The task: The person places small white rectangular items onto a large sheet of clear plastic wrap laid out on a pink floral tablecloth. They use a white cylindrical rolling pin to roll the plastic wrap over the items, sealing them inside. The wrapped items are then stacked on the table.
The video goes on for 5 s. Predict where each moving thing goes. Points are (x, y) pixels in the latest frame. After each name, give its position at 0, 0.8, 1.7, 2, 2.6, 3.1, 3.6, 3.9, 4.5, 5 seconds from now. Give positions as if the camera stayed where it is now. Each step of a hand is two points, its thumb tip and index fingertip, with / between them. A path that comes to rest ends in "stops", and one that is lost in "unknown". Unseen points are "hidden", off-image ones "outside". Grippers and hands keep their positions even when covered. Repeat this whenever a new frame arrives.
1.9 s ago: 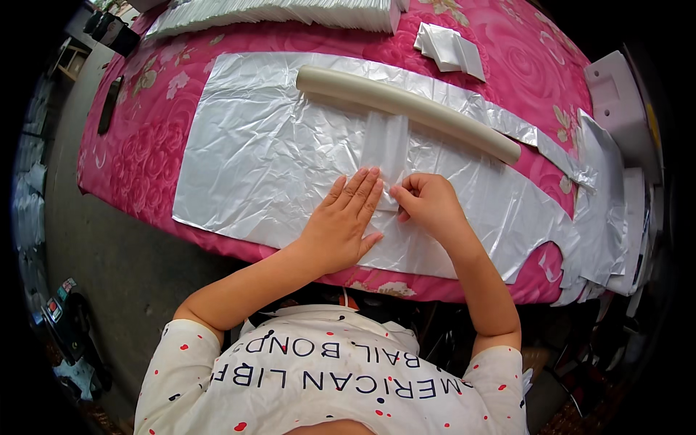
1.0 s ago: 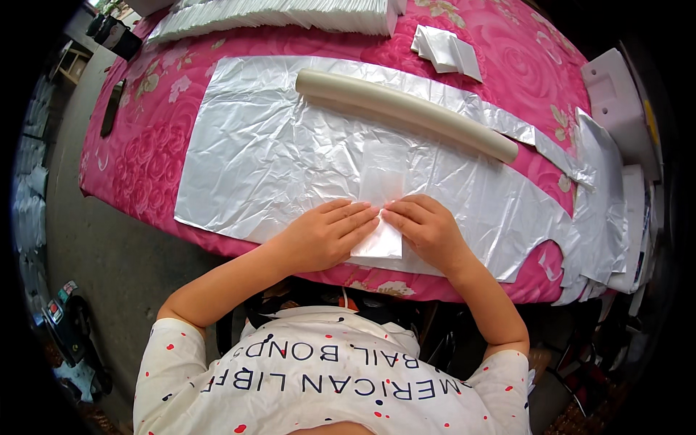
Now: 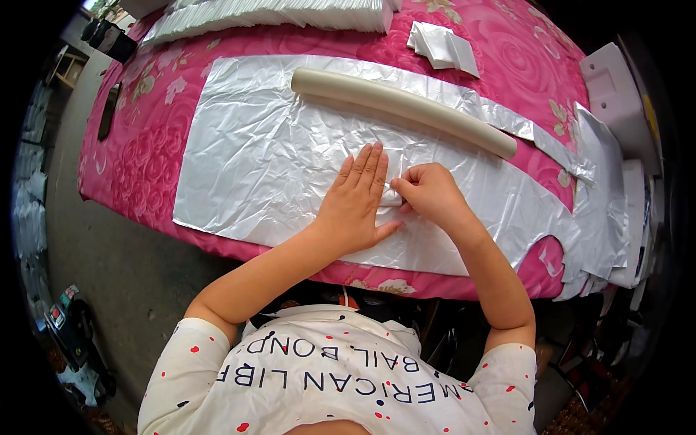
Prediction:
white cylindrical rolling pin: (407, 105) (407, 105) (407, 105) (416, 116) (450, 197) stops
thin translucent plastic sheet: (386, 177) hidden (461, 61) stops
thin translucent plastic sheet: hidden hidden hidden hidden (405, 164) (405, 164) (408, 170) (405, 168) (395, 181) (333, 169)
left hand: (395, 219)/(384, 154) (288, 276)/(302, 276) (305, 268)/(308, 248) (326, 266)/(336, 240) (442, 261)/(457, 211) (447, 261)/(459, 219) (446, 260)/(459, 219) (447, 261)/(461, 219) (412, 203)/(410, 204) (262, 148)/(276, 127)
right hand: (394, 183)/(401, 195) (278, 247)/(279, 199) (471, 61)/(479, 60) (453, 158)/(466, 128) (541, 227)/(553, 210) (566, 248)/(575, 243) (568, 253)/(570, 254) (568, 235)/(570, 232) (396, 263)/(400, 245) (463, 244)/(466, 226)

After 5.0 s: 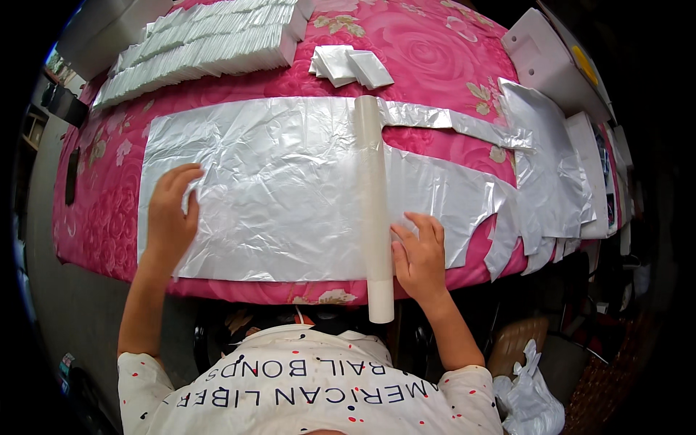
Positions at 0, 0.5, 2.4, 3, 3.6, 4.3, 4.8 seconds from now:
white cylindrical rolling pin: (374, 204) (374, 204) (374, 204) (374, 204) (374, 204) (294, 205) (194, 220)
thin translucent plastic sheet: (277, 201) (272, 182) (275, 180) (274, 183) (260, 182) (312, 177) (228, 183)
left hand: (192, 195)/(200, 175) (341, 233)/(336, 187) (348, 233)/(352, 189) (346, 235)/(349, 192) (344, 211)/(338, 170) (189, 120)/(221, 118) (135, 295)/(149, 277)
right hand: (397, 244)/(396, 227) (412, 123)/(420, 114) (385, 130)/(371, 152) (423, 33)/(389, 20) (267, 230)/(255, 180) (255, 312)/(230, 268) (194, 234)/(173, 205)

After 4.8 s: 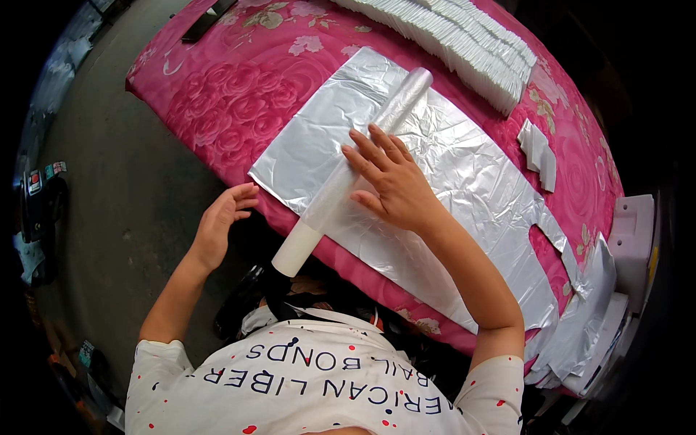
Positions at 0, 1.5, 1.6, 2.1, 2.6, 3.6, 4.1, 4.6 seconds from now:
white cylindrical rolling pin: (348, 172) (389, 255) (388, 255) (356, 270) (428, 294) (509, 243) (458, 248) (502, 184)
thin translucent plastic sheet: (364, 150) (425, 241) (426, 242) (456, 230) (456, 229) (439, 236) (450, 217) (439, 245)
left hand: (229, 197)/(252, 186) (329, 304)/(328, 295) (327, 305)/(328, 294) (292, 312)/(299, 303) (360, 274)/(382, 249) (393, 335)/(425, 297) (384, 310)/(417, 293) (381, 308)/(408, 299)
right hand: (354, 191)/(352, 148) (509, 199)/(501, 196) (496, 207)/(486, 209) (531, 212)/(526, 214) (524, 200)/(519, 200) (509, 269)/(525, 245) (471, 271)/(478, 246) (464, 261)/(455, 237)

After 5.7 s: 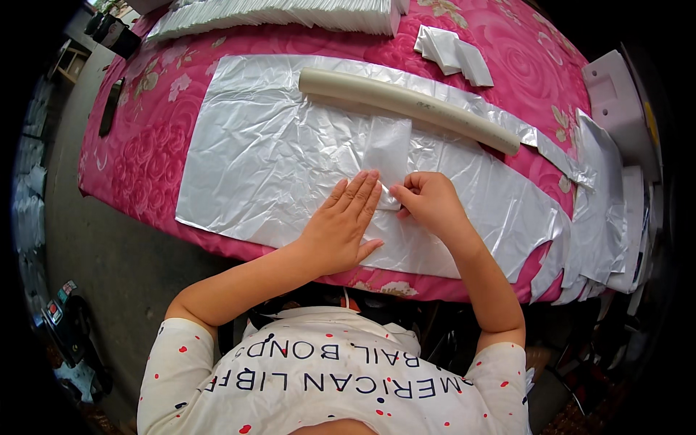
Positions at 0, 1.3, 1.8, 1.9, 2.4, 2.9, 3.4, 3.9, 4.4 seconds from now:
white cylindrical rolling pin: (413, 105) (413, 105) (413, 105) (413, 105) (413, 105) (413, 105) (413, 105) (413, 105) (415, 182)
thin translucent plastic sheet: (387, 163) (385, 189) (386, 174) (387, 174) (396, 178) (367, 215) (332, 257) (485, 66) (492, 67)
left hand: (377, 242)/(377, 185) (360, 223)/(372, 185) (362, 190)/(350, 145) (370, 194)/(369, 149) (408, 226)/(391, 151) (312, 276)/(324, 273) (298, 279)/(299, 258) (305, 272)/(308, 240) (407, 241)/(419, 185)
right hand: (393, 191)/(397, 195) (402, 211)/(397, 201) (402, 180)/(404, 196) (400, 179)/(405, 197) (397, 191)/(406, 197) (317, 207)/(326, 157) (346, 248)/(347, 241) (478, 73)/(488, 67) (432, 267)/(449, 224)

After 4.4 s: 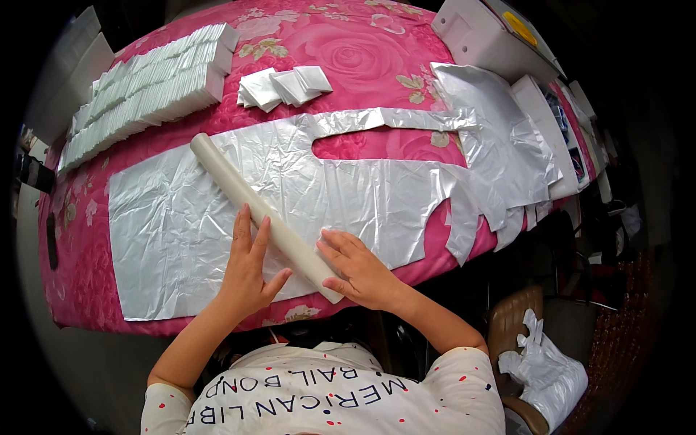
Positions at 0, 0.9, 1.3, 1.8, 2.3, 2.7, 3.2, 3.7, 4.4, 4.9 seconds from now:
white cylindrical rolling pin: (268, 221) (303, 220) (313, 227) (316, 226) (319, 228) (311, 229) stops
thin translucent plastic sheet: (283, 201) (283, 201) (283, 201) (280, 217) (283, 220) (338, 226) (352, 231) (354, 242) (266, 246) (272, 259)
left hand: (289, 271)/(272, 222) (333, 287)/(317, 215) (340, 294)/(330, 231) (341, 294)/(331, 233) (345, 289)/(337, 232) (311, 241)/(318, 235) (325, 246)/(327, 253) (326, 235)/(329, 240) (236, 243)/(248, 244) (274, 258)/(271, 253)
right hand: (323, 284)/(324, 240) (401, 203)/(407, 178) (420, 205)/(427, 179) (483, 196)/(485, 196) (438, 181)/(442, 184) (307, 277)/(305, 258) (364, 247)/(354, 224) (387, 224)/(385, 196) (417, 208)/(418, 188) (285, 268)/(292, 255)

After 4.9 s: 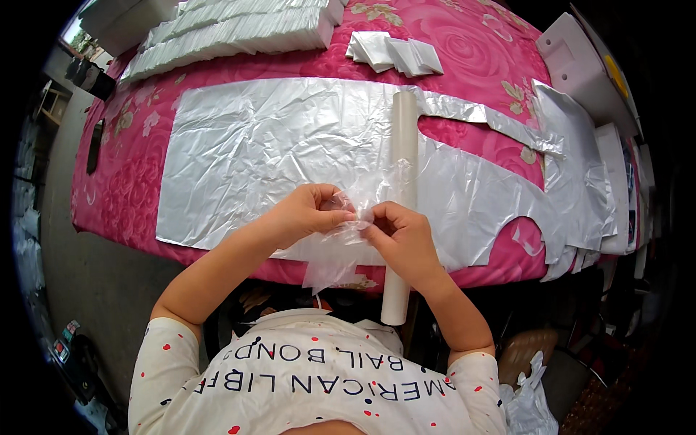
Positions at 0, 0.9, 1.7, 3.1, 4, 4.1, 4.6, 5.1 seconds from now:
white cylindrical rolling pin: (403, 198) (403, 198) (403, 198) (403, 198) (332, 192) (314, 191) (207, 194) (174, 192)
thin translucent plastic sheet: (348, 217) (300, 180) (302, 171) (290, 158) (340, 151) (325, 153) (227, 165) (193, 173)
left hand: (350, 217)/(346, 212) (202, 178)/(202, 176) (372, 214)/(380, 173) (378, 214)/(387, 173) (263, 100)/(285, 98) (236, 111)/(259, 104) (147, 257)/(161, 239) (194, 280)/(191, 246)
right hand: (358, 230)/(367, 219) (412, 281)/(424, 273) (399, 206)/(408, 229) (192, 164)/(192, 139) (305, 237)/(292, 193) (272, 257)/(255, 216) (216, 193)/(198, 165) (164, 160)/(182, 132)

